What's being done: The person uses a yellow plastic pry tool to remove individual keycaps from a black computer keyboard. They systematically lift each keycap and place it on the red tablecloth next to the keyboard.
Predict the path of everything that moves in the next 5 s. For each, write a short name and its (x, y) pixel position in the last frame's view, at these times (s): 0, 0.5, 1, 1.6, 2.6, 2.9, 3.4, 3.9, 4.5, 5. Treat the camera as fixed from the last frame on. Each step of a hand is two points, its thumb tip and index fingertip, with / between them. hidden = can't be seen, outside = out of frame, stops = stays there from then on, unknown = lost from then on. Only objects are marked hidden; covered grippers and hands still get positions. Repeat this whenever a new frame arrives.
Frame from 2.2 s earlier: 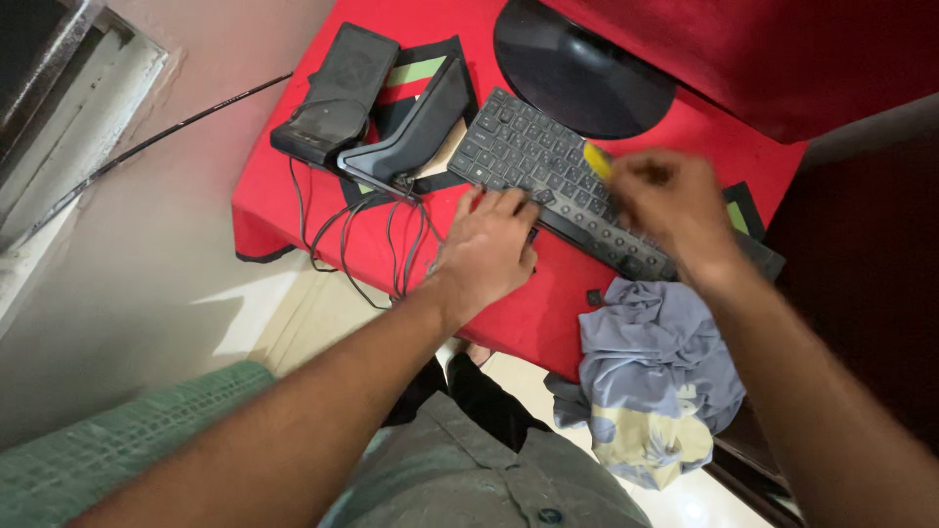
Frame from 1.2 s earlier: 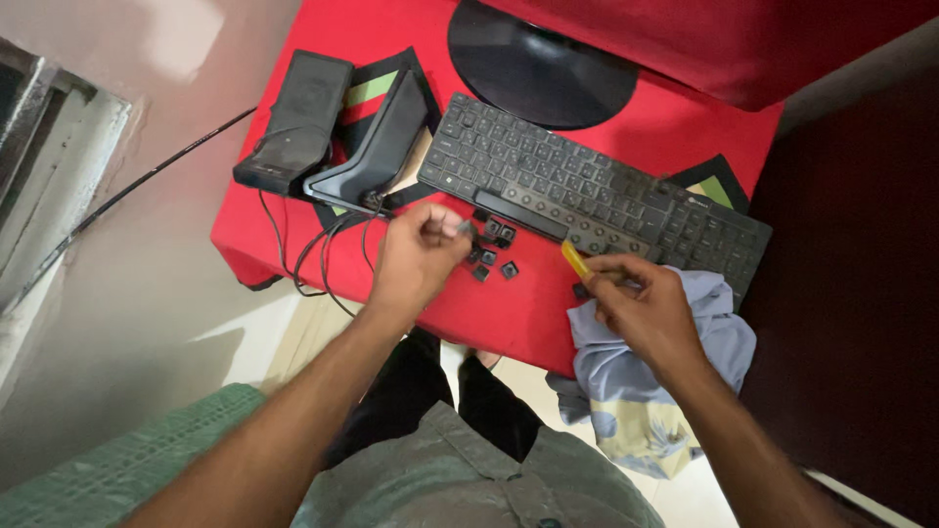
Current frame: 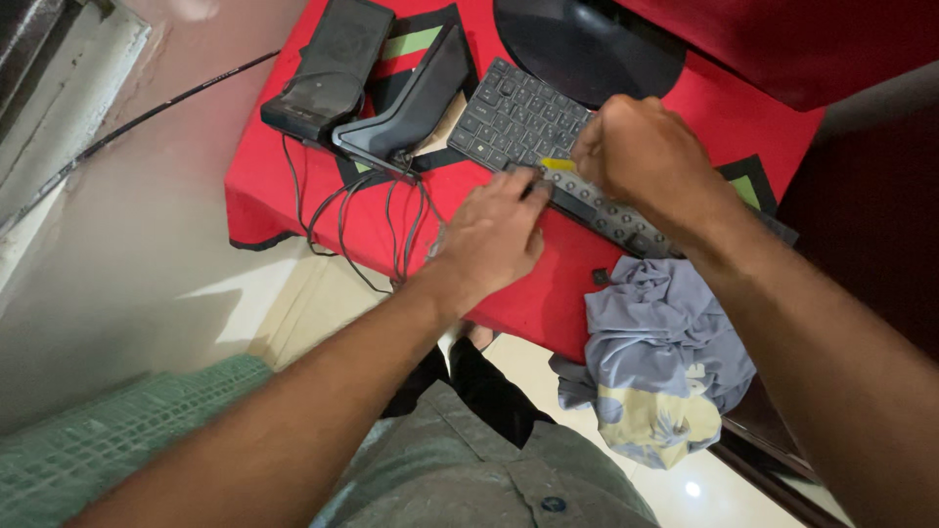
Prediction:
yellow pen-shaped pry tool: (563, 166) (556, 159) (558, 156) (567, 160) (557, 162) (570, 174) (654, 254) (823, 176) (771, 122) (760, 161)
black keycap: hidden hidden hidden hidden hidden hidden (765, 135) (765, 135) (766, 150) (745, 191)
left hand: (534, 235)/(543, 188) (536, 248)/(544, 183) (537, 250)/(543, 182) (533, 254)/(544, 187) (536, 254)/(545, 186) (532, 261)/(543, 193) (530, 256)/(543, 189) (535, 257)/(545, 191) (534, 264)/(545, 196) (528, 257)/(535, 198)
right hand: (590, 154)/(581, 161) (574, 140)/(580, 141) (577, 143)/(573, 141) (590, 157)/(585, 152) (579, 168)/(574, 159) (593, 188)/(590, 177) (671, 278)/(667, 262) (797, 202)/(786, 220) (752, 160)/(768, 143) (727, 202)/(753, 192)

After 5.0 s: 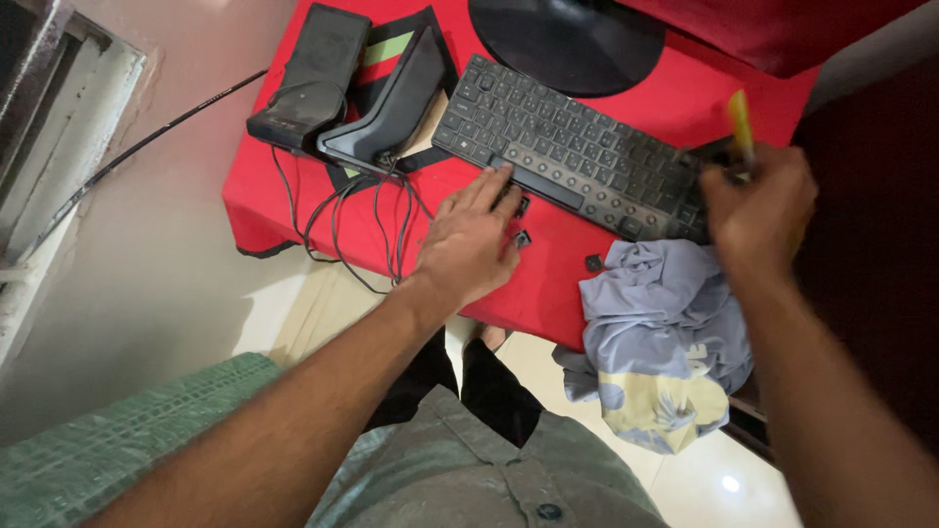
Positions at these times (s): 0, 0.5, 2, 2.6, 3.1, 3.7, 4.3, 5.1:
yellow pen-shaped pry tool: (742, 132) (524, 167) (572, 239) (596, 236) (592, 230) (566, 206) (550, 196) (563, 201)
black keycap: (716, 161) (506, 192) hidden hidden hidden hidden hidden hidden
bunch of loose black keycaps: (521, 220) (521, 220) (521, 220) (521, 220) (521, 220) (474, 204) (478, 205) (480, 210)
left hand: (511, 246)/(514, 187) (464, 230)/(459, 183) (466, 266)/(460, 248) (459, 239)/(456, 228) (463, 235)/(461, 234) (470, 224)/(450, 190) (472, 222)/(463, 187) (469, 218)/(462, 173)
right hand: (712, 177)/(739, 165) (507, 204)/(529, 189) (536, 259)/(519, 245) (557, 251)/(544, 230) (550, 245)/(542, 225) (543, 232)/(534, 206) (534, 234)/(518, 211) (547, 233)/(527, 217)

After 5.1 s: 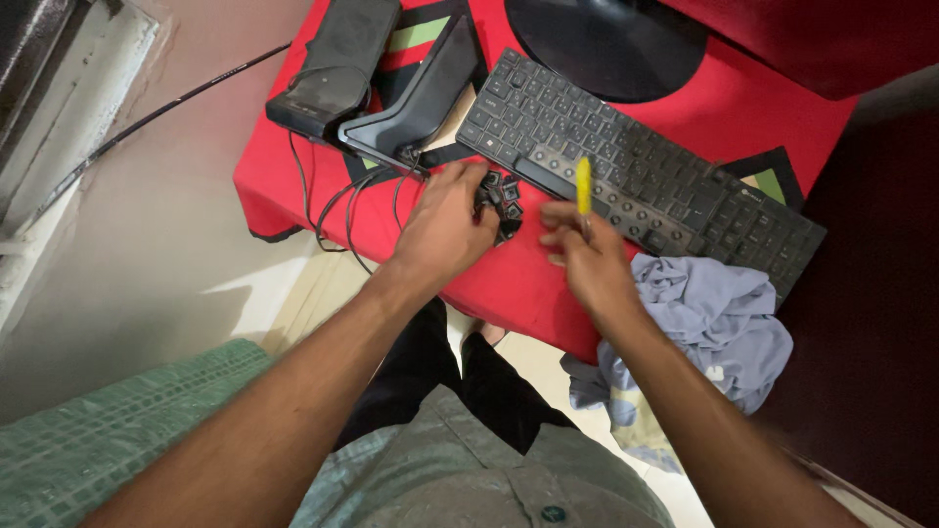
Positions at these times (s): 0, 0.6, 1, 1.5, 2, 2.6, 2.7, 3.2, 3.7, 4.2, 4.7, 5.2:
yellow pen-shaped pry tool: (584, 198) (577, 251) (567, 238) (557, 243) (556, 224) (550, 170) (551, 168) (538, 164) (533, 157) stops
left hand: (488, 211)/(483, 164) (507, 259)/(482, 154) (501, 261)/(483, 152) (497, 262)/(499, 154) (502, 258)/(500, 158) (494, 250)/(509, 170) (491, 252)/(506, 174) (494, 250)/(504, 174) (489, 247)/(500, 175) (490, 248)/(502, 177) (496, 254)/(508, 181) (500, 259)/(510, 174)
right hand: (565, 230)/(545, 213) (575, 271)/(575, 279) (565, 257)/(561, 271) (574, 264)/(567, 270) (576, 250)/(567, 247) (577, 186)/(578, 170) (574, 185)/(579, 167) (561, 173)/(560, 155) (552, 164)/(554, 149) (547, 146)/(541, 133) (558, 152)/(556, 138) (558, 154)/(556, 141)

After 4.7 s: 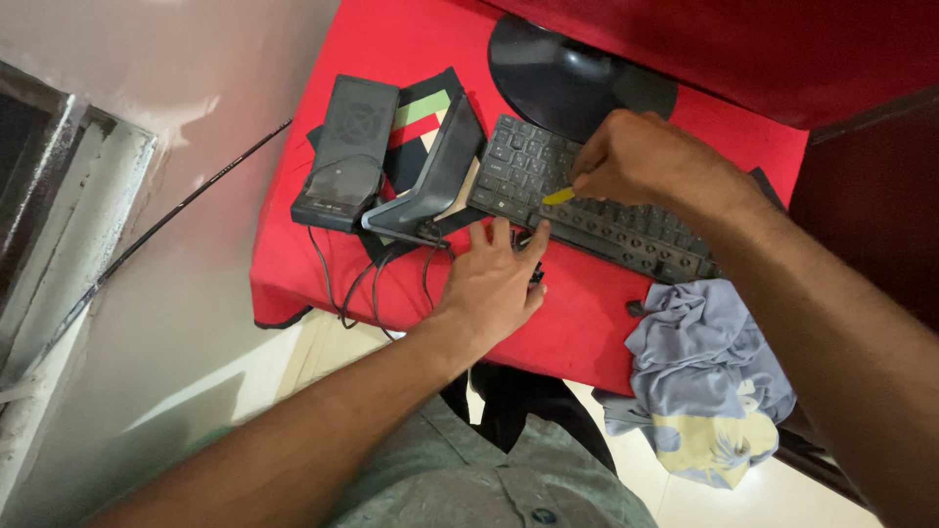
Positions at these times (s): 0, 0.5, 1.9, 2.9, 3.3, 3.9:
yellow pen-shaped pry tool: (563, 195) (561, 194) (550, 191) (561, 199) (539, 187) (549, 193)
left hand: (539, 294)/(541, 223) (544, 298)/(544, 217) (537, 298)/(532, 226) (531, 253)/(518, 221) (529, 260)/(525, 203) (526, 267)/(525, 206)
right hand: (587, 191)/(580, 177) (587, 193)/(580, 180) (562, 174)/(567, 157) (589, 208)/(577, 192) (552, 173)/(556, 168) (576, 194)/(579, 189)

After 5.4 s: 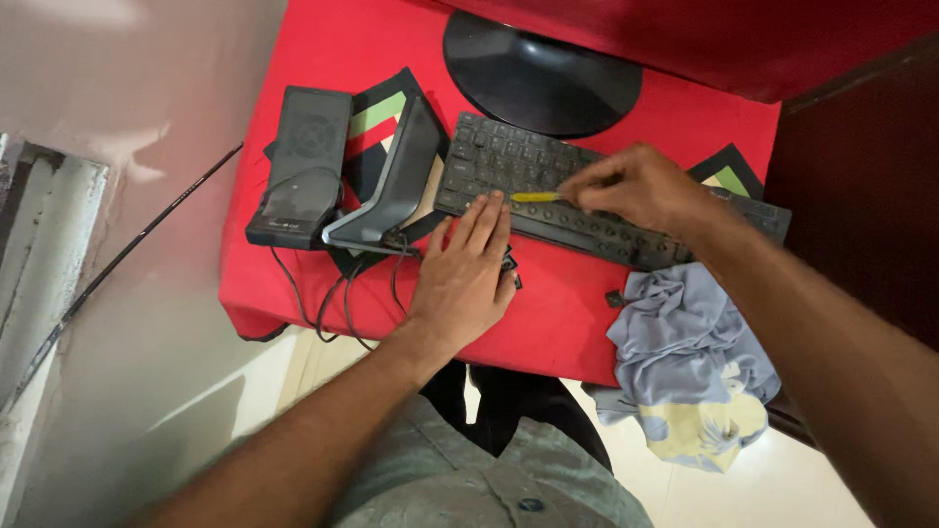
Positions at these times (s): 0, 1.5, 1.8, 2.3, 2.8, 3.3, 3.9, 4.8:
yellow pen-shaped pry tool: (544, 197) (531, 205) (531, 209) (534, 215) (533, 217) (531, 212) (527, 208) (532, 216)
right hand: (577, 200)/(563, 188) (553, 202)/(554, 207) (547, 216)/(551, 211) (551, 226)/(545, 214) (547, 226)/(543, 215) (552, 216)/(547, 205) (538, 207)/(560, 198) (551, 229)/(546, 217)

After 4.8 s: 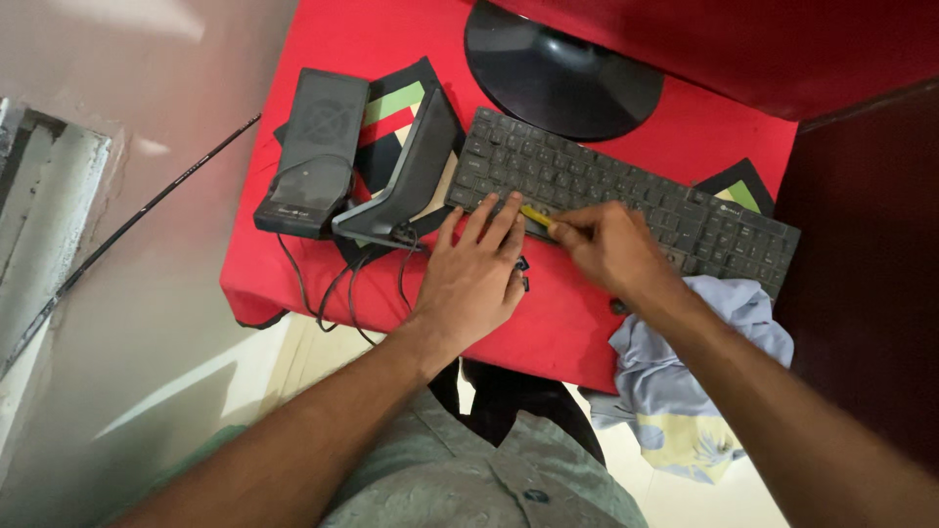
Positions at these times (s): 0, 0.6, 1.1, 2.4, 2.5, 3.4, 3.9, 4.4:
yellow pen-shaped pry tool: (541, 219) (548, 208) (560, 224) (535, 198) (535, 201) (530, 206) (529, 197) (534, 209)
left hand: (515, 276)/(515, 220) (522, 257)/(520, 214) (503, 196)/(518, 173) (516, 254)/(509, 235) (517, 249)/(513, 211) (510, 259)/(504, 203) (500, 250)/(505, 193) (503, 253)/(504, 191)
right hand: (559, 232)/(555, 220) (566, 223)/(560, 209) (574, 241)/(576, 226) (556, 204)/(556, 195) (552, 204)/(553, 195) (546, 218)/(542, 206) (549, 192)/(551, 185) (550, 220)/(546, 210)

